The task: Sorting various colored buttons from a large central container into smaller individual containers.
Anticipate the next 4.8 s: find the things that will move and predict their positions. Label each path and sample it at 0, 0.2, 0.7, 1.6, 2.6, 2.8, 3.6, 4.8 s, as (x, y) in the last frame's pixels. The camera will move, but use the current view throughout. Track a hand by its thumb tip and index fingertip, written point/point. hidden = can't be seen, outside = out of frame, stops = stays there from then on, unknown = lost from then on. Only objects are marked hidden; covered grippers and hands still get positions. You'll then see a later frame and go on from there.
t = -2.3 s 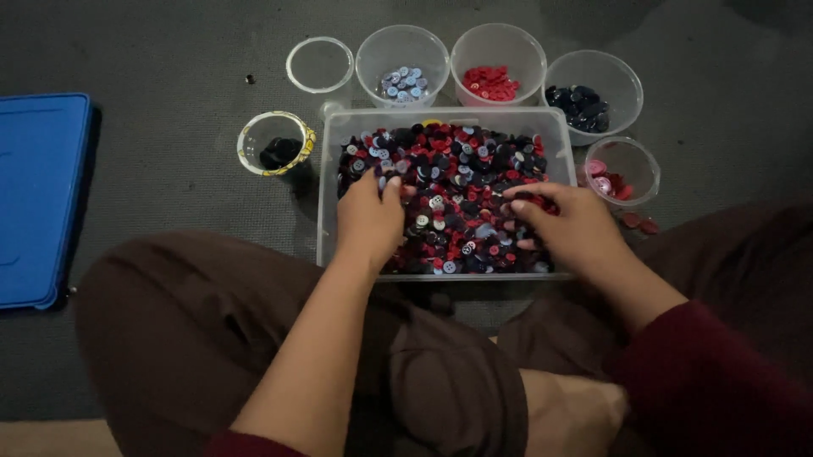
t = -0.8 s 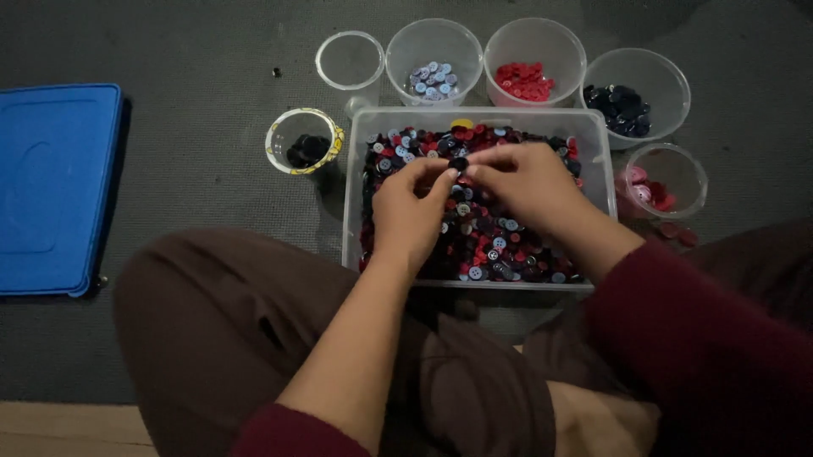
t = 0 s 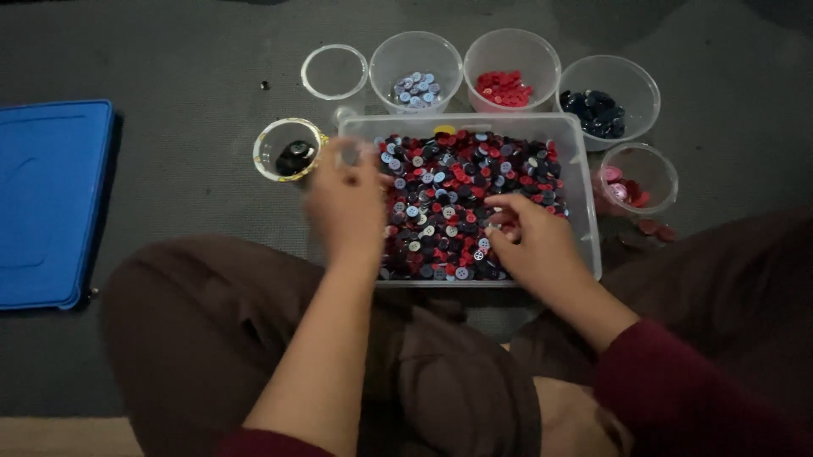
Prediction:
dark button: hidden hidden hidden (487, 200) (479, 183) (477, 183) (490, 202) hidden
left hand: (371, 151)/(365, 144) (467, 244)/(422, 194) (464, 218)/(461, 203) (481, 211)/(483, 201) (471, 195)/(472, 181) (471, 197)/(470, 183) (481, 217)/(481, 200) (462, 205)/(467, 194)
right hand: (492, 238)/(485, 207) (466, 258)/(477, 217) (480, 237)/(475, 223) (525, 198)/(504, 181) (512, 204)/(498, 188) (510, 213)/(502, 198) (503, 203)/(501, 187) (564, 150)/(568, 123)

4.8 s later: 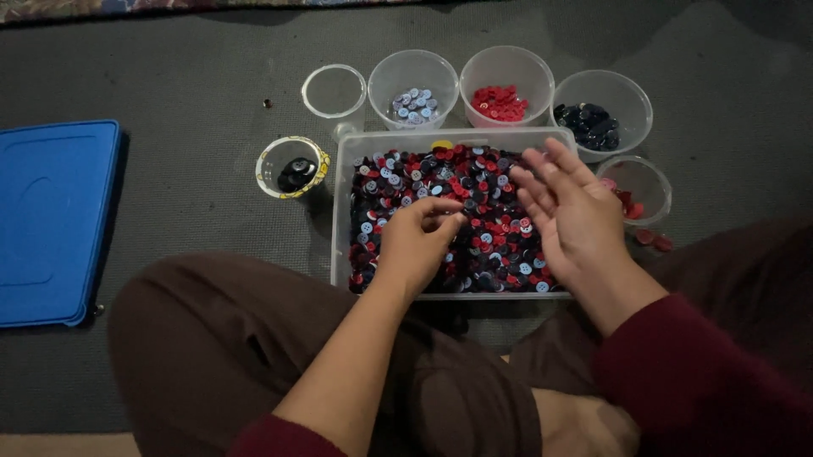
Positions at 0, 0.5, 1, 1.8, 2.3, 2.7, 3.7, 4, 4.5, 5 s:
left hand: (456, 222)/(461, 211) (462, 261)/(455, 236) (412, 239)/(408, 225) (443, 256)/(439, 210) (418, 210)/(422, 202) (457, 224)/(451, 188) (444, 219)/(449, 203) (456, 223)/(454, 207) (460, 226)/(460, 215) (466, 214)/(464, 213)
right hand: (554, 169)/(557, 142) (473, 262)/(467, 229) (450, 240)/(432, 200) (477, 214)/(472, 175) (465, 249)/(456, 244) (524, 212)/(505, 183) (516, 226)/(499, 209) (491, 212)/(489, 195) (484, 213)/(478, 202) (477, 228)/(469, 207)

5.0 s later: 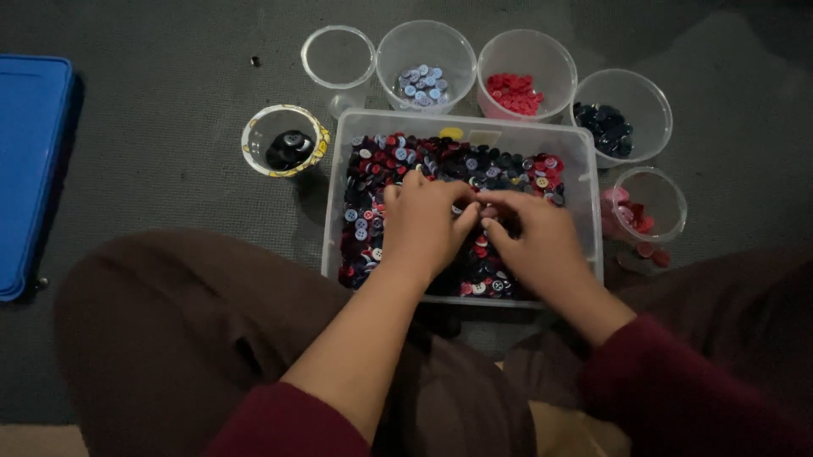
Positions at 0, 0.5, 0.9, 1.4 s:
dark navy button: hidden (493, 191) (494, 207) (646, 93)
left hand: (473, 208)/(470, 207) (489, 195)/(484, 176) (487, 209)/(484, 194) (472, 245)/(476, 233)
right hand: (483, 223)/(477, 201) (503, 192)/(502, 181) (500, 210)/(503, 201) (696, 77)/(652, 102)

